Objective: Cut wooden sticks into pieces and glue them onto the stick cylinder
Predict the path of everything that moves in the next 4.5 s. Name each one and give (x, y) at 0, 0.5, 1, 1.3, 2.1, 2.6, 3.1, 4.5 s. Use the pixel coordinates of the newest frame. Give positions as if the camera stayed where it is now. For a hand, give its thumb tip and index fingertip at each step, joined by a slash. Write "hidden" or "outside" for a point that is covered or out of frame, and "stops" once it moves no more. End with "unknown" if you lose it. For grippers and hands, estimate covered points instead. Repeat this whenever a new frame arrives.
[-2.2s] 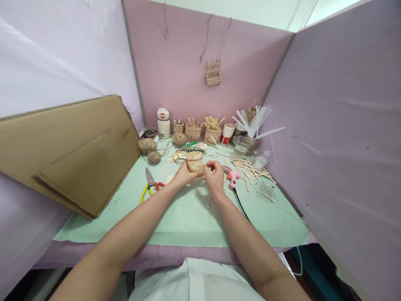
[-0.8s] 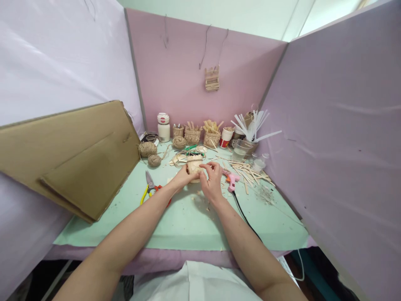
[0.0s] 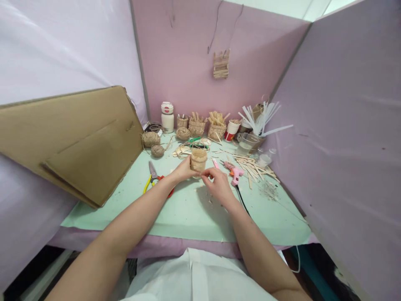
pink hot glue gun: (236, 173) (236, 173) (236, 173) (236, 173) (236, 173) (236, 173) (236, 173) (246, 160)
small brown stick piece: hidden hidden (198, 176) (200, 174) (202, 175) (203, 177) (204, 177) (196, 167)
left hand: (202, 175)/(199, 156) (196, 178)/(195, 157) (188, 161)/(188, 160) (198, 172)/(200, 172) (201, 175)/(200, 177) (204, 176)/(205, 179) (205, 179)/(205, 180) (197, 168)/(196, 169)
right hand: (204, 176)/(202, 176) (198, 188)/(196, 193) (200, 175)/(200, 177) (203, 172)/(203, 174) (205, 177)/(206, 173) (205, 178)/(205, 177) (205, 180)/(204, 180) (242, 159)/(239, 166)

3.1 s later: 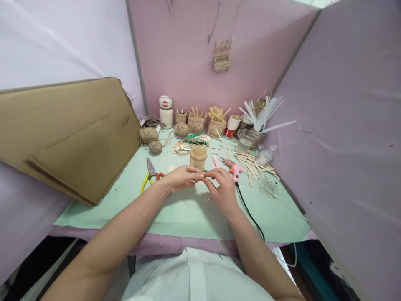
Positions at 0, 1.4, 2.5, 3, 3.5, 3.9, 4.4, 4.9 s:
pink hot glue gun: (236, 170) (247, 157) (226, 173) stops
small brown stick piece: (204, 175) (196, 164) stops
left hand: (205, 177)/(204, 178) (197, 165)/(196, 166) (191, 161)/(191, 159) stops
right hand: (205, 177)/(203, 177) (243, 156)/(240, 163) (221, 178)/(216, 181) (219, 180)/(216, 182) stops

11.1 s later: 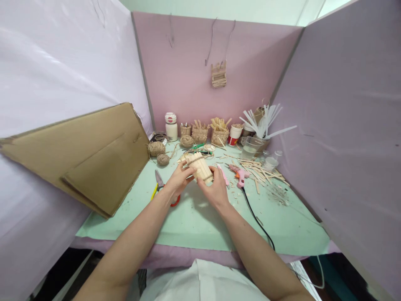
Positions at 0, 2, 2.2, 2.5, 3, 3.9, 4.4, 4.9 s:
wooden stick cylinder: (200, 168) (206, 160) (206, 161) (206, 161) (204, 161) (193, 155) (187, 159) (191, 160)
left hand: (197, 168)/(193, 159) (211, 171)/(206, 158) (209, 173)/(204, 158) (201, 172)/(195, 159) (191, 172)/(189, 160) (190, 168)/(195, 153) (184, 173)/(195, 160) (192, 168)/(199, 162)

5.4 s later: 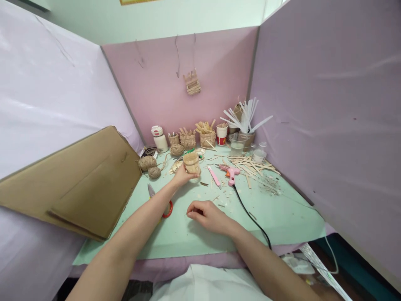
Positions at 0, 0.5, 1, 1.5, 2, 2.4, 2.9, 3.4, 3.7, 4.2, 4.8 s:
scissors with red and yellow handles: (157, 202) (157, 202) (157, 202) (157, 202) (152, 208) (155, 202) (193, 192) (215, 167) (210, 176) (209, 179) (204, 184)
wide flat wooden stick: hidden hidden hidden hidden hidden hidden (167, 205) (167, 205) (167, 205) (162, 205) (163, 196)
left hand: (200, 176)/(194, 163) (199, 180)/(191, 166) (176, 174)/(177, 172) (145, 167)/(149, 173) (127, 165)/(137, 176) (122, 167)/(134, 177) (130, 168)/(138, 174) (170, 180)/(170, 182) (174, 195)/(170, 194) (169, 197)/(170, 197) (174, 188)/(174, 188)
right hand: (191, 214)/(188, 218) (191, 214)/(190, 218) (187, 221)/(186, 223) (179, 197)/(181, 198) (154, 213)/(157, 201) (158, 208)/(160, 199) (189, 199)/(197, 188) (208, 168)/(206, 171) (200, 178)/(204, 179) (200, 181)/(204, 182) (195, 186)/(199, 187)

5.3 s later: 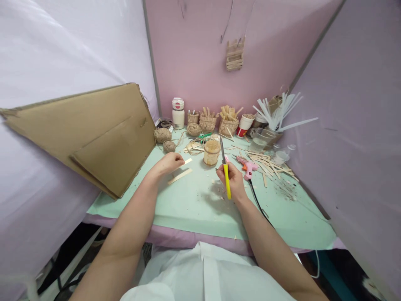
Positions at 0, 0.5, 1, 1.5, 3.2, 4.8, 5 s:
scissors with red and yellow handles: (226, 171) (225, 170) (225, 170) (224, 166) (222, 168) (235, 206) hidden
wide flat wooden stick: (184, 164) (181, 168) (177, 169) (191, 167) (191, 158) (217, 193) (219, 196)
left hand: (183, 163)/(183, 166) (183, 166)/(186, 163) (186, 166)/(185, 165) (196, 166)/(194, 166) (194, 156)/(192, 150) (225, 184)/(219, 180) (227, 187)/(221, 184)
right hand: (216, 171)/(220, 173) (215, 172)/(220, 173) (215, 173)/(220, 173) (213, 169)/(218, 169) (214, 172)/(218, 172) (227, 206)/(229, 215) unknown

